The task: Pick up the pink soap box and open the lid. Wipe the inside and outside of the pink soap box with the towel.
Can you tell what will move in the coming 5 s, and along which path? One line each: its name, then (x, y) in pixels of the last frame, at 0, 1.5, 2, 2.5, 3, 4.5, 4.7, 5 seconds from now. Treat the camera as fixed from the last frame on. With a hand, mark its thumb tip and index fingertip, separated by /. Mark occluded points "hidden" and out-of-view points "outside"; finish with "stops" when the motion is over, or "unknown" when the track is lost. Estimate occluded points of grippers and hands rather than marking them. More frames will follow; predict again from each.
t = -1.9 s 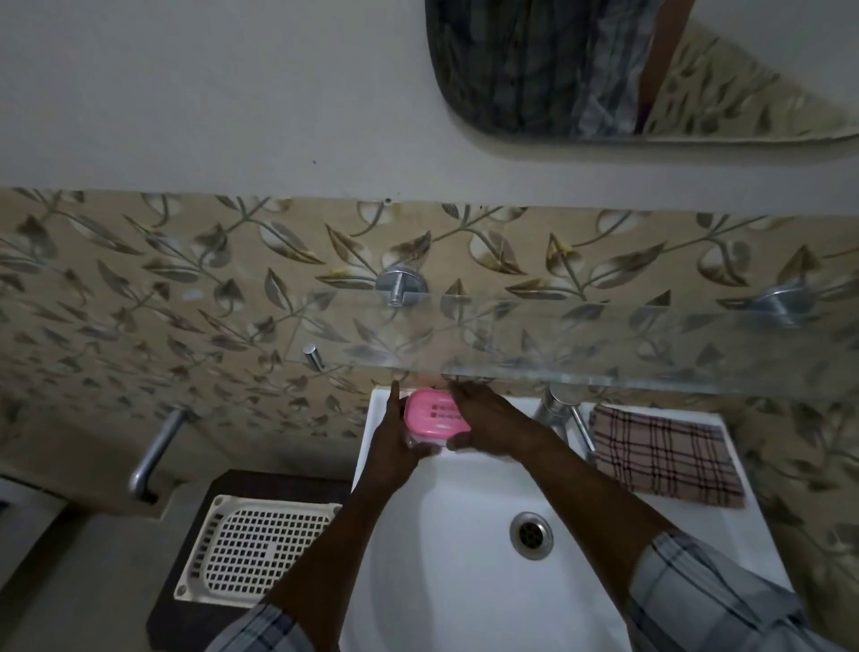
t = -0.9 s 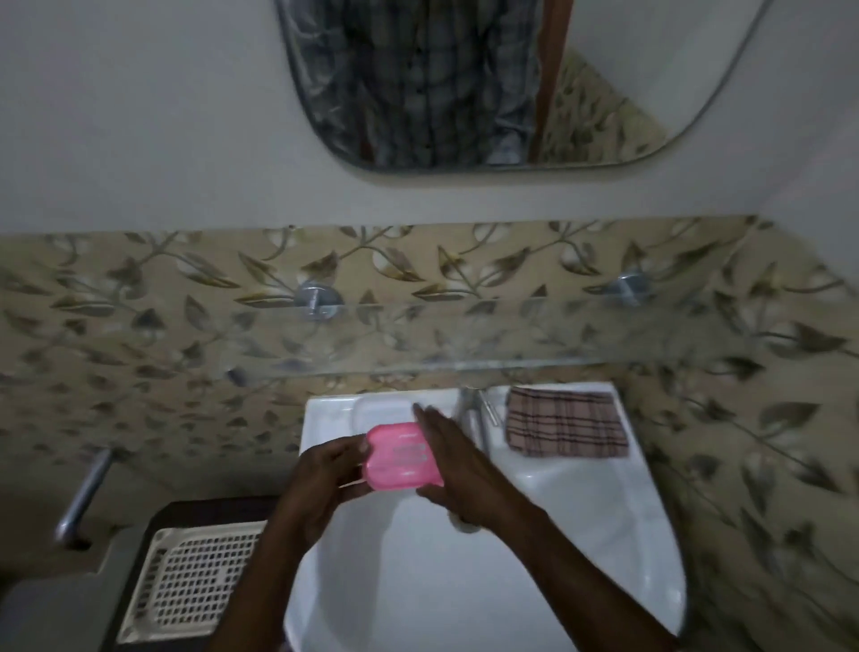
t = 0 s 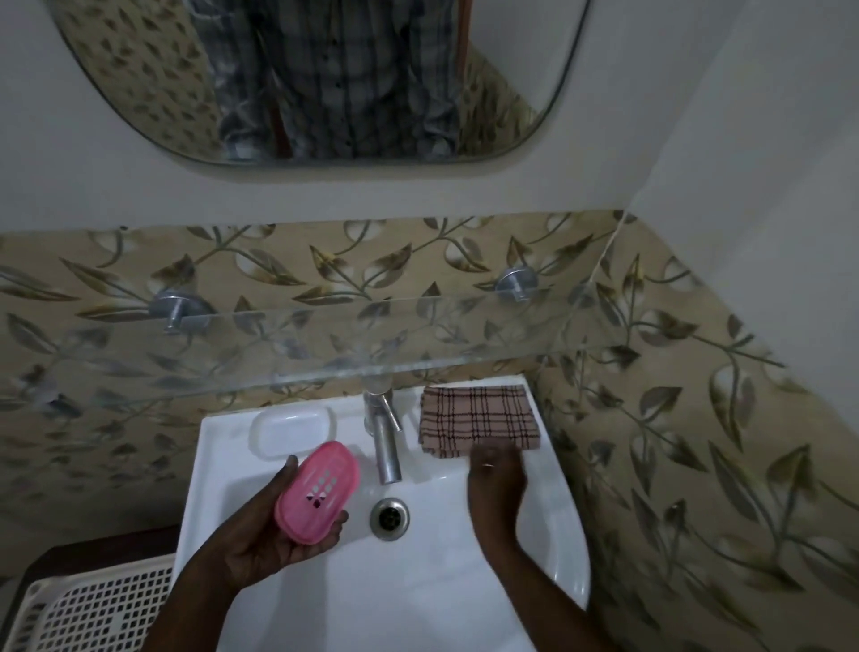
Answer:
pink soap box: (317, 492) (313, 511) (313, 513) (305, 495) (314, 494) (281, 482) (292, 485) (291, 490)
checked towel: (478, 419) (360, 527) (348, 538) (346, 509) (332, 482) hidden (331, 535) (349, 520)
left hand: (302, 465)/(338, 500) (308, 479)/(349, 518) (306, 474)/(351, 507) (294, 467)/(340, 485) (283, 464)/(327, 452) (234, 448)/(295, 450) (243, 443)/(293, 445) (243, 448)/(299, 454)
right hand: (476, 450)/(478, 446) (332, 541)/(305, 510) (339, 507)/(319, 485) (342, 483)/(327, 461) (308, 476)/(308, 467) unknown

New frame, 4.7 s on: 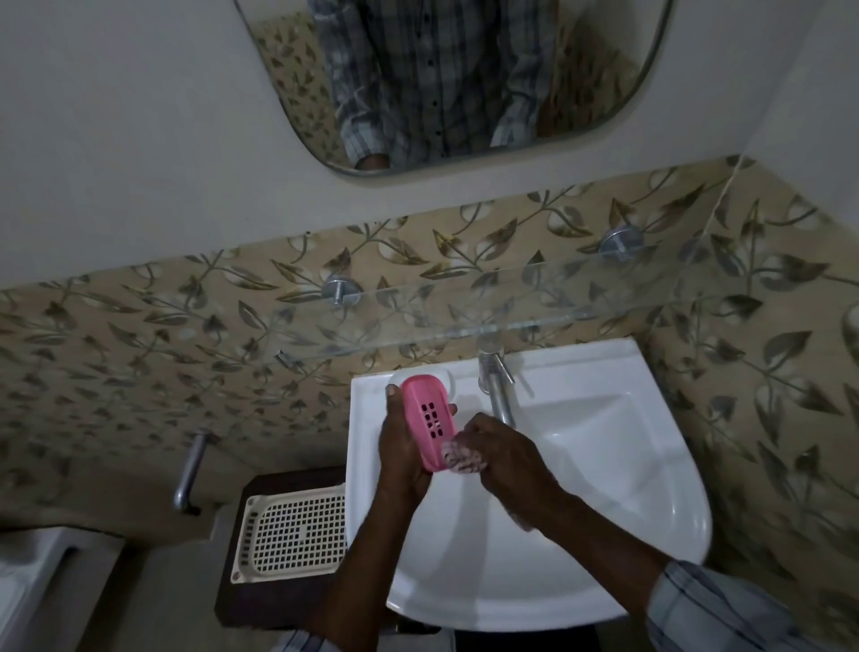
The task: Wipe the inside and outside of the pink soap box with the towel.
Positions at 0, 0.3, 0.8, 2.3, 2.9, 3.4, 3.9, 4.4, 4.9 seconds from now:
checked towel: (464, 458) (478, 446) (423, 455) (437, 412) (429, 443) (493, 441) (455, 462) (464, 477) (506, 417)
left hand: (393, 388)/(427, 393) (393, 392)/(432, 400) (403, 385)/(454, 418) (411, 387)/(444, 397) (411, 386)/(440, 413) (393, 385)/(439, 399) (403, 382)/(424, 391) (400, 370)/(428, 375) (396, 372)/(433, 399)
right hand: (474, 455)/(451, 443) (468, 424)/(474, 429) (453, 467)/(414, 453) (452, 409)/(425, 403) (455, 442)/(418, 432) (452, 377)/(459, 380) (432, 397)/(441, 419) (438, 423)/(451, 441) (463, 443)/(451, 444)

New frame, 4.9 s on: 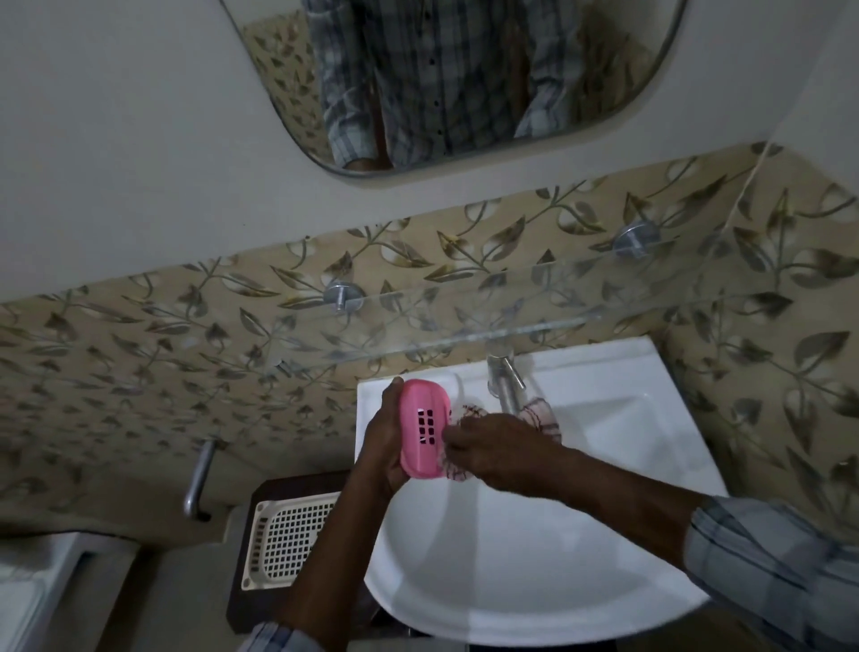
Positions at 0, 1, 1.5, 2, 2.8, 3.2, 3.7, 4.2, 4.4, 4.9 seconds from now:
pink soap box: (424, 428) (432, 435) (413, 416) (397, 439) (399, 443) (426, 452) (436, 461) (440, 448) (451, 451) (447, 446)
checked towel: (517, 425) (422, 423) (460, 527) (487, 556) (500, 504) (469, 420) (447, 453) (438, 457) (457, 423) (489, 488)
left hand: (402, 380)/(441, 406) (407, 389)/(440, 407) (376, 393)/(416, 401) (383, 405)/(420, 387) (378, 403)/(419, 413) (419, 419)/(458, 418) (436, 424)/(468, 437) (427, 409)/(462, 422) (440, 412)/(465, 417) (429, 409)/(461, 407)
right hand: (473, 453)/(460, 454) (426, 426)/(413, 413) (432, 467)/(419, 438) (429, 486)/(427, 483) (461, 443)/(483, 429) (464, 421)/(457, 413) (452, 468)/(428, 454) (444, 459)/(426, 448) (461, 423)/(461, 419) (453, 427)/(453, 419)

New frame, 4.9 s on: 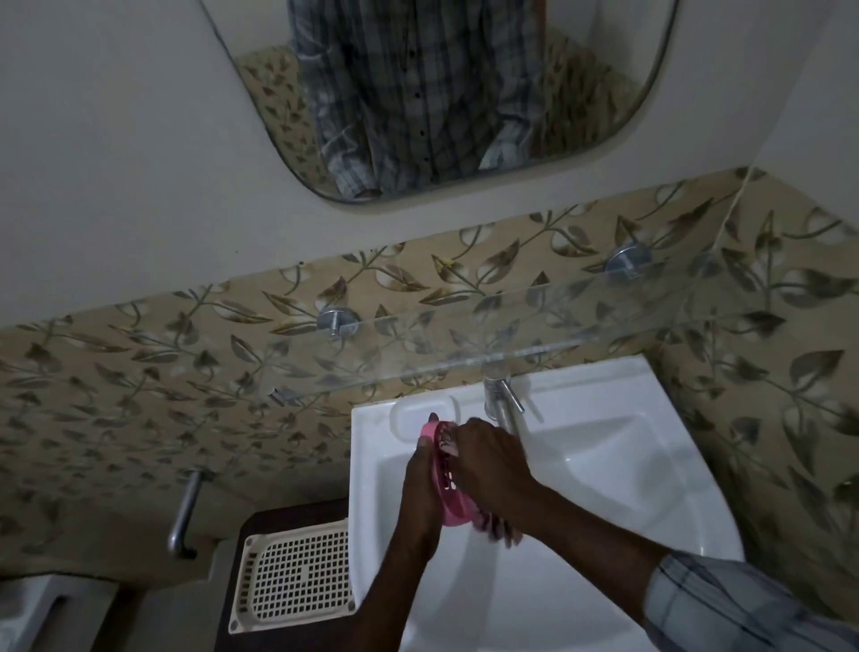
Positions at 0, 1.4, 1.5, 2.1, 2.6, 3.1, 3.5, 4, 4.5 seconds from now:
pink soap box: (447, 473) (441, 478) (443, 475) (414, 453) (406, 442) (424, 417) (406, 436) (427, 426) (425, 420)
checked towel: (491, 516) (467, 490) (459, 522) (520, 454) (527, 456) (440, 487) (496, 432) (457, 486) (442, 501)
left hand: (427, 435)/(460, 432) (429, 433)/(455, 440) (421, 432)/(449, 433) (385, 424)/(432, 421) (371, 413)/(422, 409) (404, 394)/(436, 405) (381, 401)/(417, 406) (410, 397)/(447, 414) (401, 399)/(442, 414)
right hand: (452, 452)/(452, 445) (484, 485)/(458, 481) (467, 512)/(438, 508) (535, 440)/(523, 408) (561, 422)/(540, 403) (441, 488)/(429, 468) (494, 421)/(488, 409) (437, 485)/(429, 480) (441, 464)/(422, 449)

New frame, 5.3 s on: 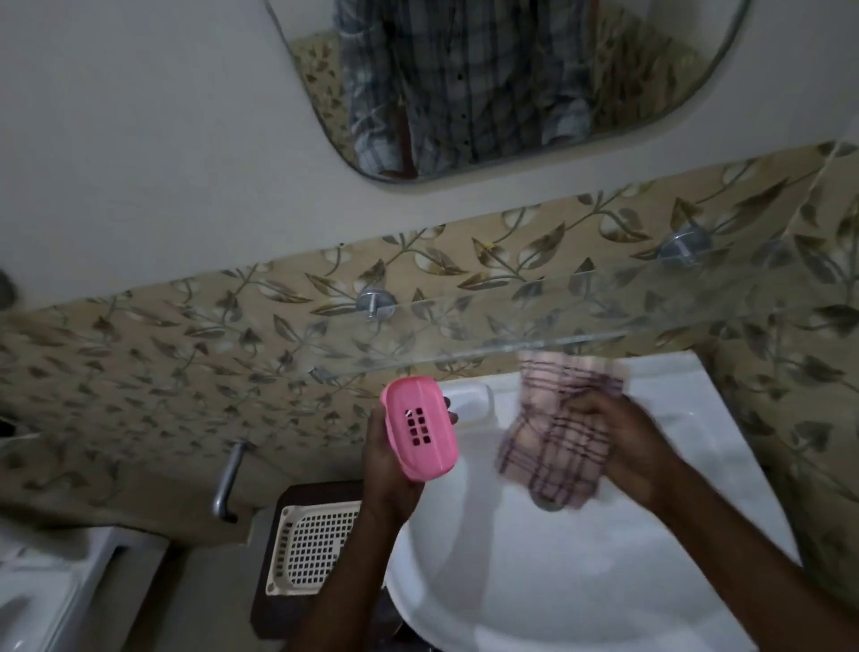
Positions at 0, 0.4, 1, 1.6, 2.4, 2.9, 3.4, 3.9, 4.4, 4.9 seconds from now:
pink soap box: (420, 428) (445, 429) (461, 437) (448, 429) (460, 423) (465, 413) (481, 421) (446, 450) (480, 460) (480, 463)
checked towel: (560, 428) (492, 436) (496, 536) (550, 440) (469, 458) (509, 465) (489, 476) (524, 465) (517, 520) (472, 481)
left hand: (386, 401)/(432, 399) (415, 396)/(463, 406) (446, 400)/(470, 421) (431, 383)/(471, 399) (440, 386)/(468, 393) (478, 433)/(451, 384) (463, 400)/(501, 425) (425, 424)/(461, 420) (474, 432)/(482, 429) (475, 428)/(510, 463)
right hand: (564, 410)/(548, 395) (499, 461)/(479, 451) (480, 492)/(453, 484) (542, 404)/(538, 405) (471, 468)/(466, 464) (462, 428)/(461, 435) (493, 474)/(470, 472) (515, 405)/(500, 405) (493, 466)/(489, 460) (469, 447)/(455, 424)

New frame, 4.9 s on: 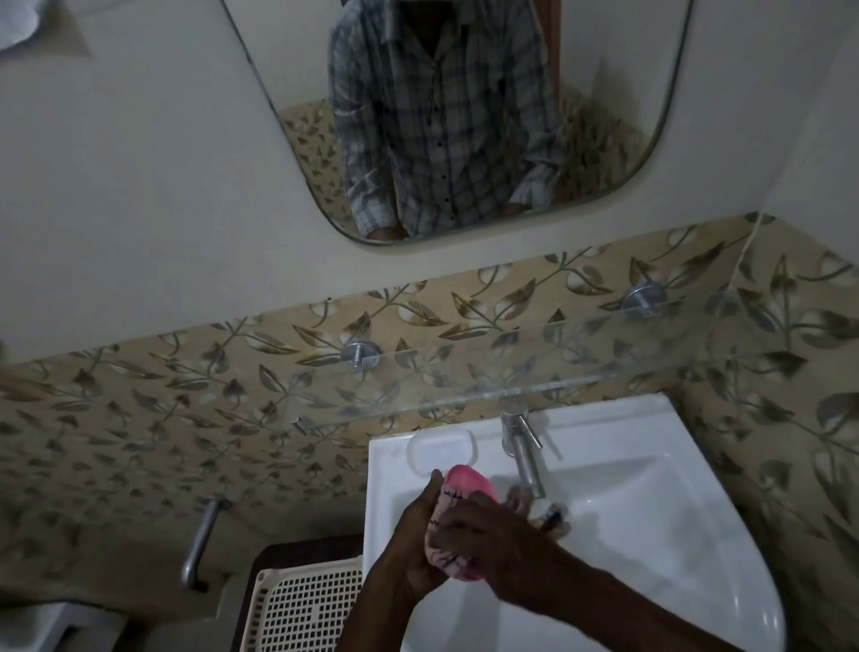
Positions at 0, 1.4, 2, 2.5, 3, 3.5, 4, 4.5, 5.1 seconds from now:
pink soap box: (464, 512) (467, 492) (472, 501) (485, 503) (488, 511) (491, 520) (478, 495) (468, 493) (441, 489)
checked towel: (456, 531) (516, 538) (492, 465) (520, 513) (530, 544) (511, 502) (507, 552) (509, 497) (514, 549)
left hand: (459, 476)/(493, 511) (480, 484)/(461, 448) (490, 489)/(492, 487) (497, 496)/(487, 494) (498, 504)/(483, 500) (496, 511)/(496, 520) (480, 494)/(477, 498) (471, 465)/(472, 471) (427, 481)/(428, 473)
right hand: (452, 496)/(438, 472) (488, 478)/(479, 475) (508, 491)/(476, 454) (522, 492)/(501, 471) (515, 502)/(508, 477) (518, 505)/(496, 484) (511, 501)/(497, 491) (498, 489)/(491, 490) (512, 511)/(500, 505)

